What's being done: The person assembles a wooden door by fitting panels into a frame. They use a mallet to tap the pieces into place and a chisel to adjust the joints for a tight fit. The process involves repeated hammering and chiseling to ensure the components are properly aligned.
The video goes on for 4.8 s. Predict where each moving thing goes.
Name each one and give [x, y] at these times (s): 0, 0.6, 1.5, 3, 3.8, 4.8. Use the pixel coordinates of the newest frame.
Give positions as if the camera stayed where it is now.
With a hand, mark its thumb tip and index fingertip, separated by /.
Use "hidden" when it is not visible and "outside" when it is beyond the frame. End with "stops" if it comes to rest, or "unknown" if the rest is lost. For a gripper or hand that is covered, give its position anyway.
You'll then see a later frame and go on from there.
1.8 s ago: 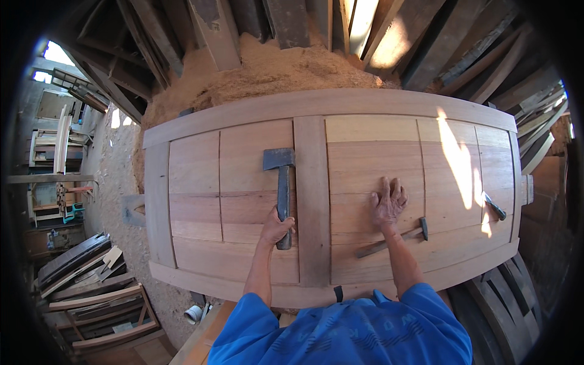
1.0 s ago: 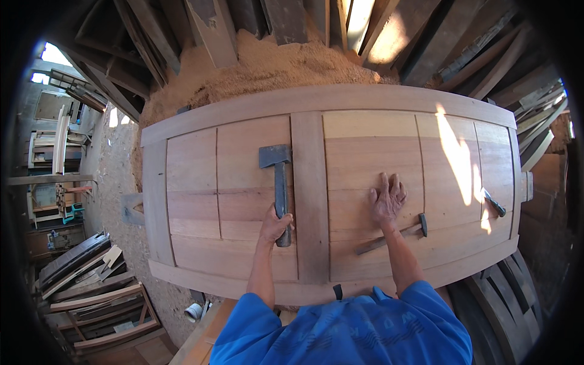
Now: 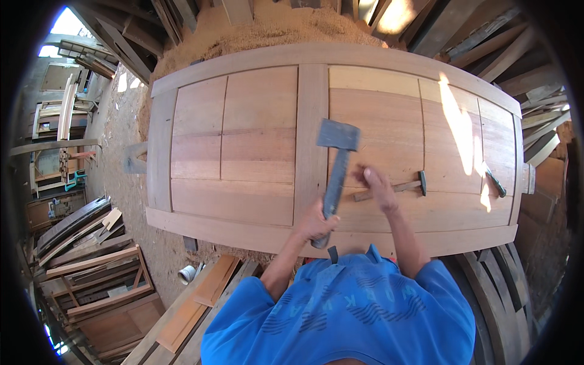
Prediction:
large dark square-headed mallet: [338, 169] [451, 223] [441, 275] [500, 236] [500, 223] [493, 234]
left hand: [337, 218]/[332, 201] [348, 247]/[339, 222] [354, 252]/[357, 226] [426, 223]/[422, 193] [435, 225]/[425, 194] [330, 138]/[305, 145]
right hand: [367, 169]/[361, 166] [452, 207]/[447, 211] [443, 262]/[442, 264] [488, 228]/[486, 231] [486, 221]/[485, 226] [490, 226]/[488, 226]

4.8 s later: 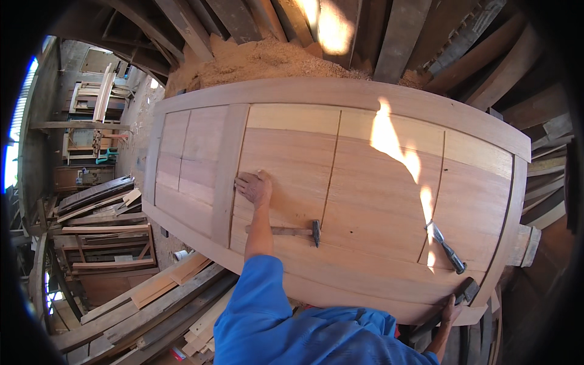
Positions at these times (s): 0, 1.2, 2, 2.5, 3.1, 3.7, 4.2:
large dark square-headed mallet: [449, 308] [418, 304] stops
dark-handled chisel: [445, 246] [362, 205] [231, 173] [221, 165] [222, 164] [220, 164] [254, 165]
left hand: [255, 172]/[235, 176] [263, 188]/[247, 178] [237, 187]/[227, 176] [226, 173]/[222, 172] [229, 170]/[225, 168] [226, 169]/[222, 164] [236, 188]/[222, 175]
right hand: [452, 294]/[453, 293] [366, 236]/[373, 220] [220, 180]/[220, 171] [205, 175]/[206, 164] [204, 174]/[205, 163] [202, 171]/[203, 162] [246, 168]/[253, 158]

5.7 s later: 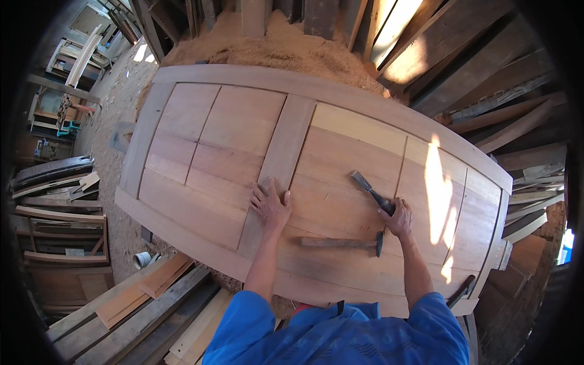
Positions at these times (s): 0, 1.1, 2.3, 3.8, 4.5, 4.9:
large dark square-headed mallet: [462, 290] hidden [458, 295] [231, 168] [243, 149] [247, 152]
dark-handled chisel: [375, 193] [318, 158] [363, 197] stops
left hand: [287, 194]/[269, 179] [287, 200]/[270, 182] [281, 198]/[264, 180] [285, 212]/[274, 190] stops
right hand: [381, 212]/[393, 206] [337, 165]/[337, 159] [436, 303]/[444, 310] [242, 169]/[244, 174] [250, 154]/[250, 159] [251, 155]/[252, 159]

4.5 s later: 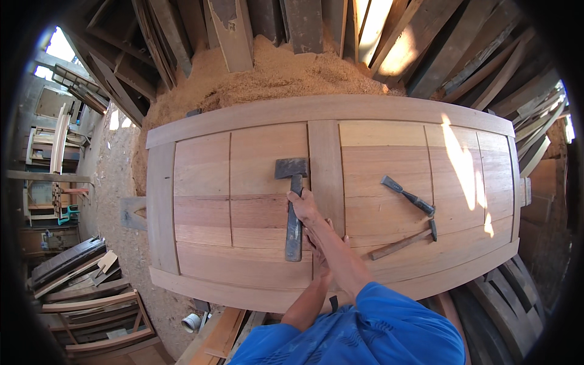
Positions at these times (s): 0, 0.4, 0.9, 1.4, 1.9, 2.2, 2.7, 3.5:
large dark square-headed mallet: [295, 195] [298, 197] [314, 220] [452, 240] [457, 259] [452, 256] [455, 251] [455, 251]
left hand: [349, 240]/[331, 223] [347, 238]/[328, 222] [343, 241]/[325, 224] [336, 242]/[320, 219] [356, 275]/[342, 259] [351, 269]/[333, 255] [349, 268]/[334, 252] [437, 261]/[428, 232]
right hand: [287, 193]/[289, 198] [289, 195]/[291, 198] [306, 220]/[308, 221] [450, 229]/[447, 232] [455, 247]/[452, 250] [441, 248]/[436, 253] [440, 251]/[434, 258] [487, 225]/[495, 218]

